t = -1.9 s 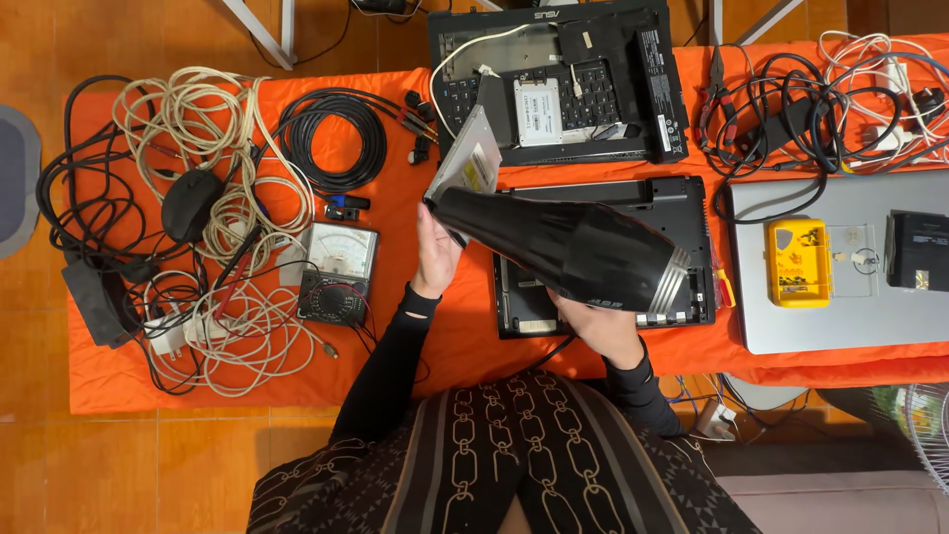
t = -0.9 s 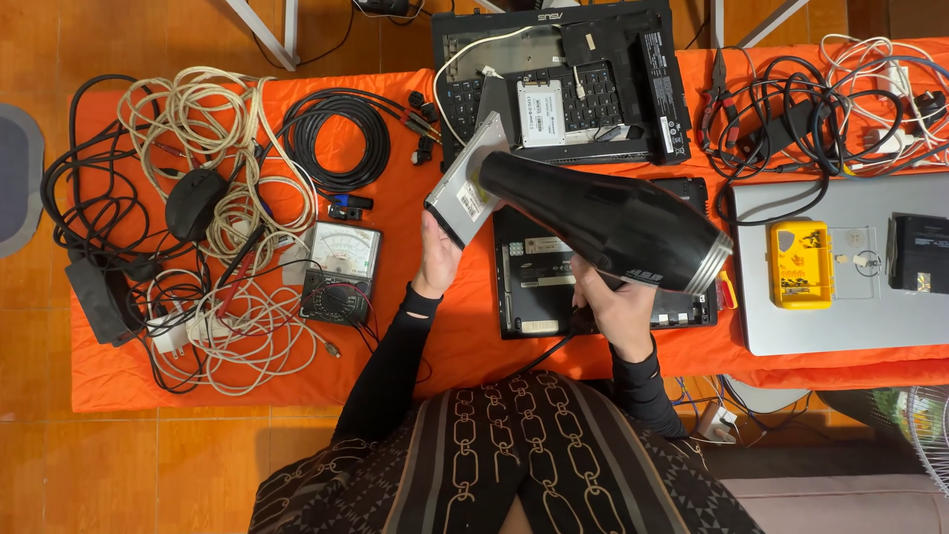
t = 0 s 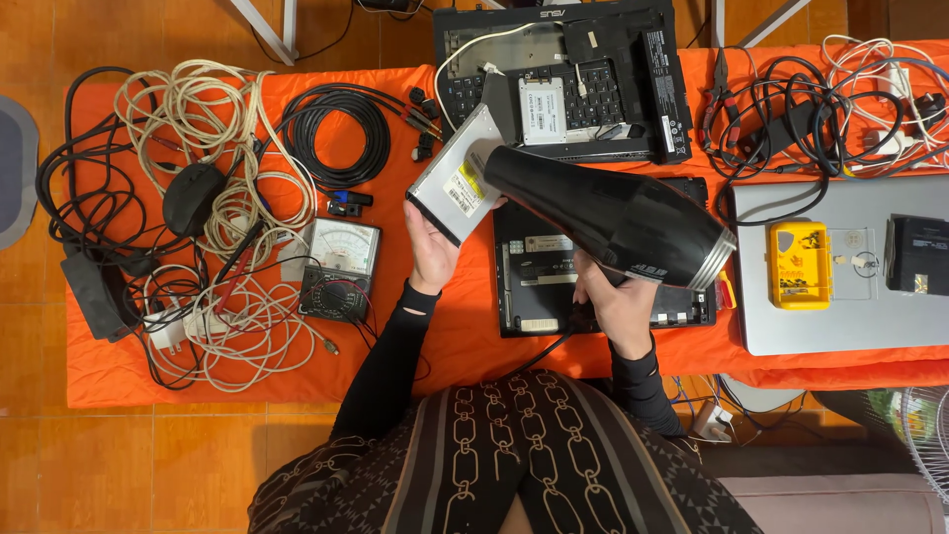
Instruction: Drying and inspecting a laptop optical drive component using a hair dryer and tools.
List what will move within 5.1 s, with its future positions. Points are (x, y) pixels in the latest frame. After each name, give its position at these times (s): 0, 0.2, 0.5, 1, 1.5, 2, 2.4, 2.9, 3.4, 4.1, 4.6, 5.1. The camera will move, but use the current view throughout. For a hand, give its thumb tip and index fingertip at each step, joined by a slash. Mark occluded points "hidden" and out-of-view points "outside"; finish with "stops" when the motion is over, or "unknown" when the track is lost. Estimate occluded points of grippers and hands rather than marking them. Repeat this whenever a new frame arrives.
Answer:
black hair dryer: (620, 221) (617, 220) (622, 215) (625, 216) (619, 217) (608, 222) (593, 230) (574, 242) (578, 243) (579, 243) (575, 243) (566, 251)
silver optical drive: (458, 178) (455, 177) (453, 176) (455, 178) (450, 175) (437, 166) (432, 166) (429, 164) stops
left hand: (406, 206)/(447, 171) (401, 205)/(441, 168) (398, 203)/(445, 163) (399, 202)/(445, 165) (390, 203)/(432, 165) (371, 199)/(411, 158) stops
right hand: (580, 256)/(581, 255) (578, 256)/(580, 255) (582, 253)/(582, 252) (584, 252)/(585, 252) (581, 254)/(582, 255) (574, 259)/(576, 261) (565, 269)/(568, 267) (551, 281)/(551, 272) (554, 281)/(553, 274) (555, 280)/(555, 273) (554, 282)/(555, 272) (549, 288)/(552, 278)

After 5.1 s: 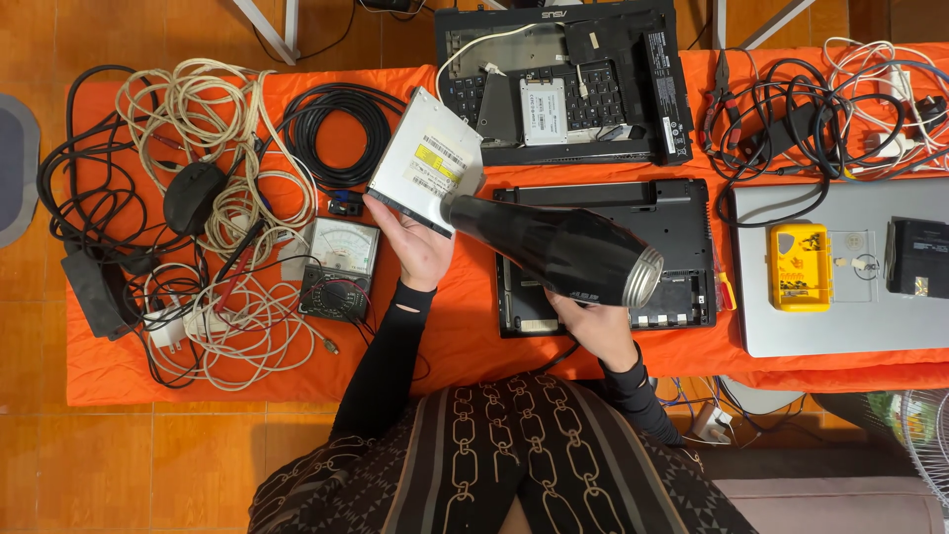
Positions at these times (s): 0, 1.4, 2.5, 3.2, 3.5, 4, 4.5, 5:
black hair dryer: (566, 252) (604, 223) (494, 106) (427, 107) (393, 87) (372, 81) (314, 105) (314, 105)
silver optical drive: (426, 162) (419, 162) (321, 153) (318, 143) (321, 145) (330, 140) (389, 149) (515, 184)
left hand: (367, 201)/(408, 158) (353, 204)/(383, 158) (264, 214)/(279, 155) (259, 203)/(278, 144) (261, 203)/(292, 139) (287, 189)/(282, 151) (310, 163)/(353, 119) (452, 185)/(475, 155)
right hand: (549, 289)/(552, 279) (571, 266)/(573, 265) (482, 171)/(483, 160) (408, 167)/(409, 168) (377, 145)/(382, 161) (360, 153)/(369, 143) (497, 151)/(469, 144) (566, 202)/(548, 198)

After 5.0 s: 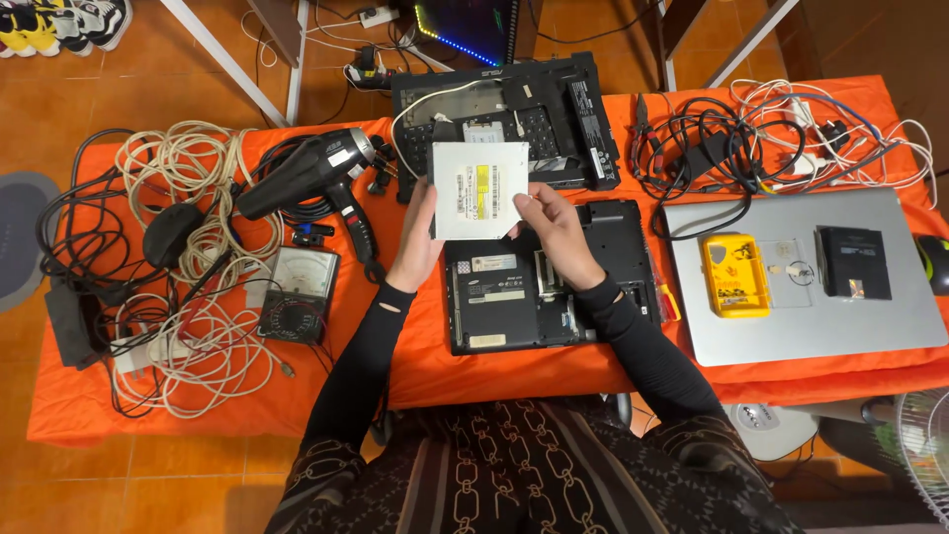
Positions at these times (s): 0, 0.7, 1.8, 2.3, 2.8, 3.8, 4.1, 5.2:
silver optical drive: (479, 190) (510, 166) (516, 169) (517, 169) (515, 168) (513, 172) (513, 173) (513, 165)
left hand: (427, 192)/(448, 172) (493, 217)/(472, 158) (500, 219)/(475, 160) (500, 220)/(476, 161) (499, 220)/(472, 161) (487, 204)/(467, 160) (462, 190)/(470, 171) (458, 187)/(467, 164)
right hand: (521, 200)/(508, 200) (548, 182)/(535, 176) (554, 183)/(543, 174) (552, 185)/(543, 177) (548, 187)/(541, 176) (540, 198)/(539, 176) (543, 196)/(541, 174) (544, 190)/(542, 163)

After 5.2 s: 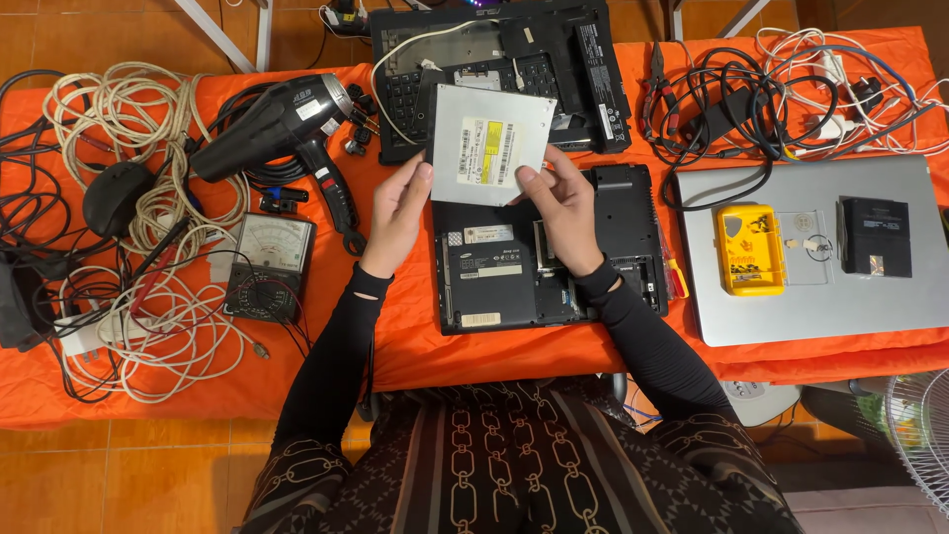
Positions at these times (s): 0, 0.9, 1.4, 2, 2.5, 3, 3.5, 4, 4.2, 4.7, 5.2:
silver optical drive: (491, 144) (454, 193) (488, 148) (479, 144) (474, 170) (451, 191) (451, 198) (451, 195) (434, 179) (428, 168) (427, 169)
black Samsung laptop: (547, 251) (547, 251) (547, 251) (547, 251) (547, 251) (547, 251) (547, 251) (547, 251) (547, 251) (552, 250) (517, 260)
left hand: (427, 169)/(439, 141) (411, 199)/(417, 121) (447, 196)/(380, 119) (450, 193)/(436, 141) (424, 235)/(459, 164) (392, 159)/(480, 160) (411, 172)/(476, 168) (398, 167)/(479, 160) (371, 160)/(469, 143) (363, 158)/(456, 131) (363, 156)/(452, 129)
right hand: (525, 174)/(523, 142) (507, 206)/(503, 189) (513, 191)/(517, 161) (540, 169)/(519, 148) (527, 187)/(521, 145) (498, 207)/(501, 157) (460, 266)/(488, 154) (474, 248)/(494, 148) (571, 209)/(593, 156) (659, 242)/(670, 222) (626, 247)/(628, 224)

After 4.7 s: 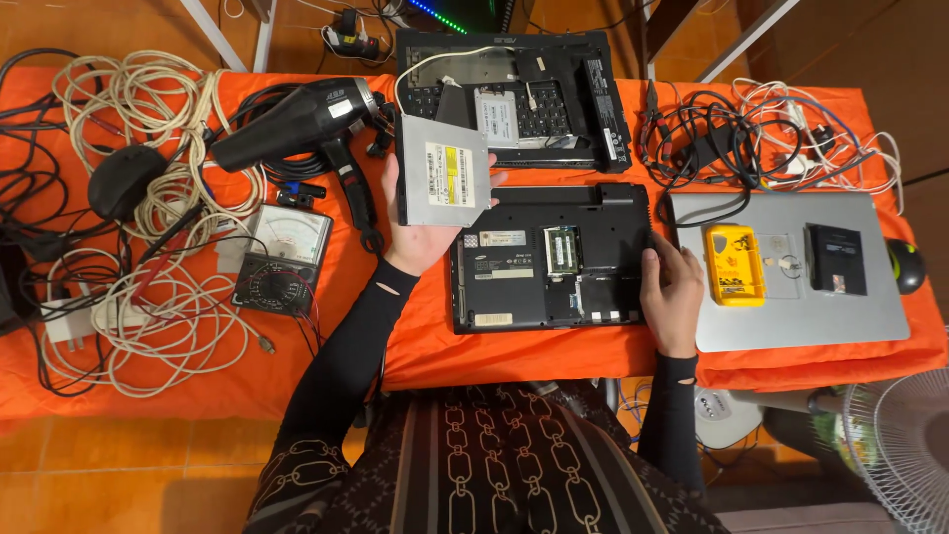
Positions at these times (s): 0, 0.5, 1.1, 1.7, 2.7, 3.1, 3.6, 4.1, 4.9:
silver optical drive: (443, 172) (442, 173) (440, 171) (439, 169) (435, 168) (412, 151) (438, 165) (428, 172) (427, 173)
black Samsung laptop: (552, 258) (520, 265) stops
translucent red tester screwdriver: hidden hidden (644, 286) (724, 181) (717, 52) (681, 103) (664, 246) (637, 256) (637, 256)
yellow and red screwdriver: (666, 275) (666, 275) (666, 275) (666, 275) (666, 275) (666, 275) (666, 275) (655, 280) (694, 81)
left hand: (384, 157)/(470, 140) (384, 156)/(466, 138) (380, 153)/(465, 135) (372, 152)/(469, 135) (364, 144)/(469, 133) (346, 132)/(451, 112) (369, 147)/(462, 127) (357, 153)/(455, 132) (356, 156)/(453, 135)
right hand: (647, 254)/(657, 237) (618, 258)/(619, 237) (641, 291)/(651, 287) (712, 171)/(723, 170) (703, 55)/(729, 2) (742, 118)/(753, 121) (650, 270)/(662, 274) (653, 292)/(662, 287) (717, 80)/(718, 49)

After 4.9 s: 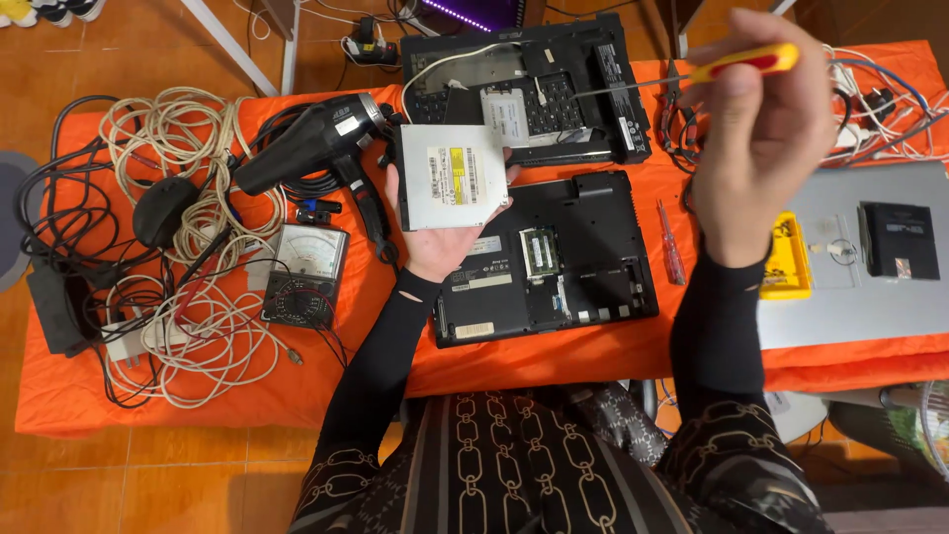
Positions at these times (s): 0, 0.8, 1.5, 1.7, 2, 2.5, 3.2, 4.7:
yellow and red screwdriver: (704, 73) (655, 86) (657, 104) (658, 104) (657, 110) (620, 126) (592, 123) (604, 123)
right hand: (740, 61)/(742, 26) (670, 84)/(676, 38) (667, 98)/(668, 56) (670, 97)/(672, 57) (678, 97)/(682, 59) (643, 112)/(648, 102) (599, 117)/(599, 104) (596, 121)/(595, 104)

